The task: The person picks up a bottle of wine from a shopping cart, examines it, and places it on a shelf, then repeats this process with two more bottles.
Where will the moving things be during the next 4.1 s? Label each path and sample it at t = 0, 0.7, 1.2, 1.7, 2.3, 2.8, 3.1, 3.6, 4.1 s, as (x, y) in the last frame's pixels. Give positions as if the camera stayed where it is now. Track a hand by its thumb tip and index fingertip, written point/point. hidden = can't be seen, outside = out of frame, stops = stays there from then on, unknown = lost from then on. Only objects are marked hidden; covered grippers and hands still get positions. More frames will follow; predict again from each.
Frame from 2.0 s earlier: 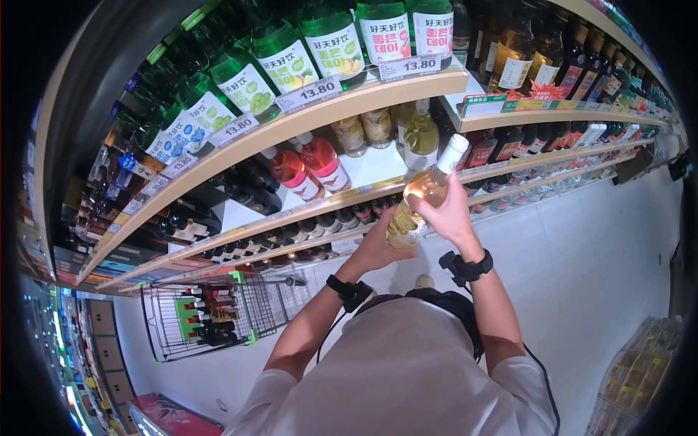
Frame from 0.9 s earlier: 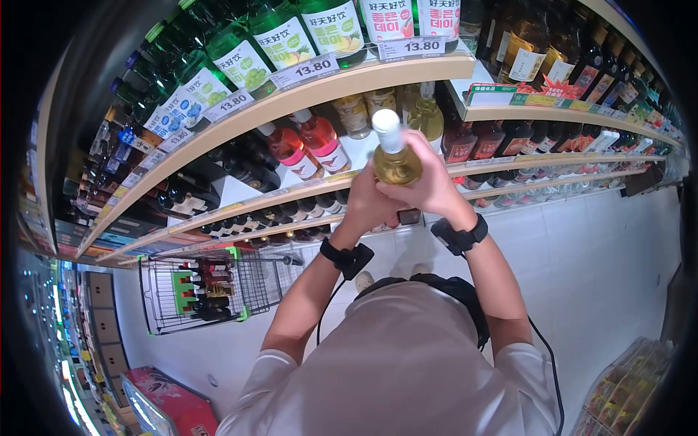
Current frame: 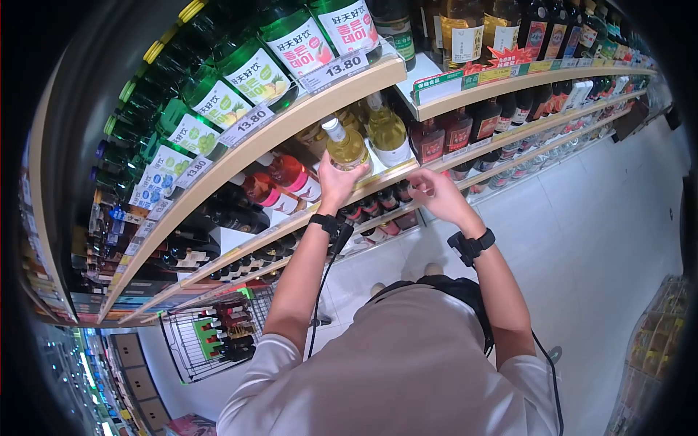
left hand: (368, 165)/(346, 147) (362, 157)/(346, 146) (361, 160)/(338, 142) (357, 230)/(346, 217) (317, 301)/(308, 291) (271, 374)/(267, 373) (257, 407)/(254, 406) (252, 425)/(251, 425) (216, 404)/(217, 405)
right hand: (413, 193)/(412, 180) (409, 197)/(409, 188) (409, 200)/(408, 192) (394, 218)/(393, 217) (366, 261)/(362, 256) (319, 318)/(317, 314) (287, 354)/(286, 347) (268, 373)/(269, 368) (235, 356)/(237, 354)

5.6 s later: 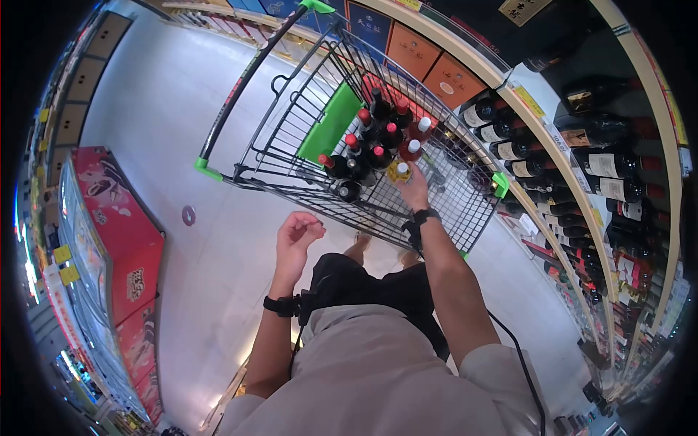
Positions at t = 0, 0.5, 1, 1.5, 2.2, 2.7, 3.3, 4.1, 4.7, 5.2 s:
white wine bottle with yellow label and white cap: (399, 172) (408, 179) (458, 196) (556, 198) (625, 192) (627, 183) (622, 212) (600, 209) (593, 207) (591, 222)
left hand: (317, 225)/(316, 222) (319, 221)/(317, 218) (387, 213)/(395, 194) (496, 262)/(523, 193) (566, 391)/(619, 306) (562, 385)/(620, 290) (553, 393)/(610, 299) (508, 388)/(577, 301) (507, 378)/(569, 303) (497, 399)/(566, 322)
right hand: (397, 180)/(408, 161) (409, 181)/(415, 173) (486, 191)/(493, 182) (665, 228)/(656, 208) unknown

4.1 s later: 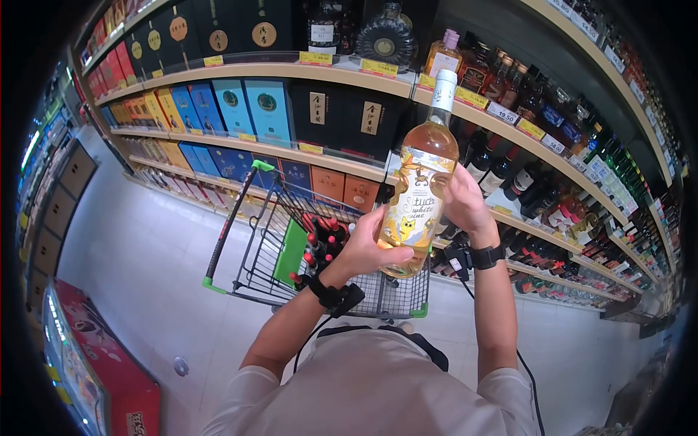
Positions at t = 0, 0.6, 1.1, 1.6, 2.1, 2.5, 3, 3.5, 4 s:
white wine bottle with yellow label and white cap: (421, 183) (419, 187) (424, 192) (431, 199) (432, 202) (438, 204) (440, 207) (449, 208) (489, 214)
left hand: (412, 254)/(411, 208) (413, 257)/(409, 210) (414, 264)/(413, 216) (423, 262)/(421, 217) (422, 256)/(426, 224) (423, 270)/(424, 222) (422, 265)/(428, 230) (436, 273)/(437, 231) (475, 257)/(469, 215)
right hand: (454, 179)/(429, 152) (457, 171)/(418, 161) (451, 193)/(417, 164) (454, 199)/(419, 169) (474, 184)/(424, 168) (498, 183)/(431, 153) (490, 184)/(440, 150) (497, 188)/(448, 157) (493, 193)/(507, 183)

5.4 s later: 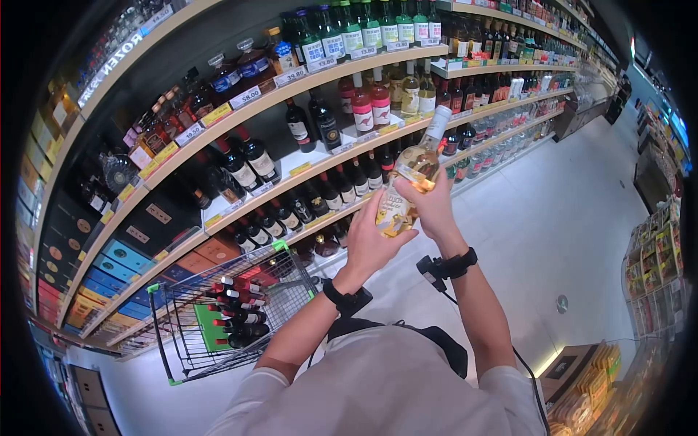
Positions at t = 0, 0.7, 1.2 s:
white wine bottle with yellow label and white cap: (411, 179) (449, 199) (470, 153)
left hand: (411, 231)/(380, 189) (444, 232)/(445, 211) (452, 156)/(465, 164)
right hand: (397, 184)/(417, 161) (462, 182)/(459, 169) (485, 130)/(476, 129)

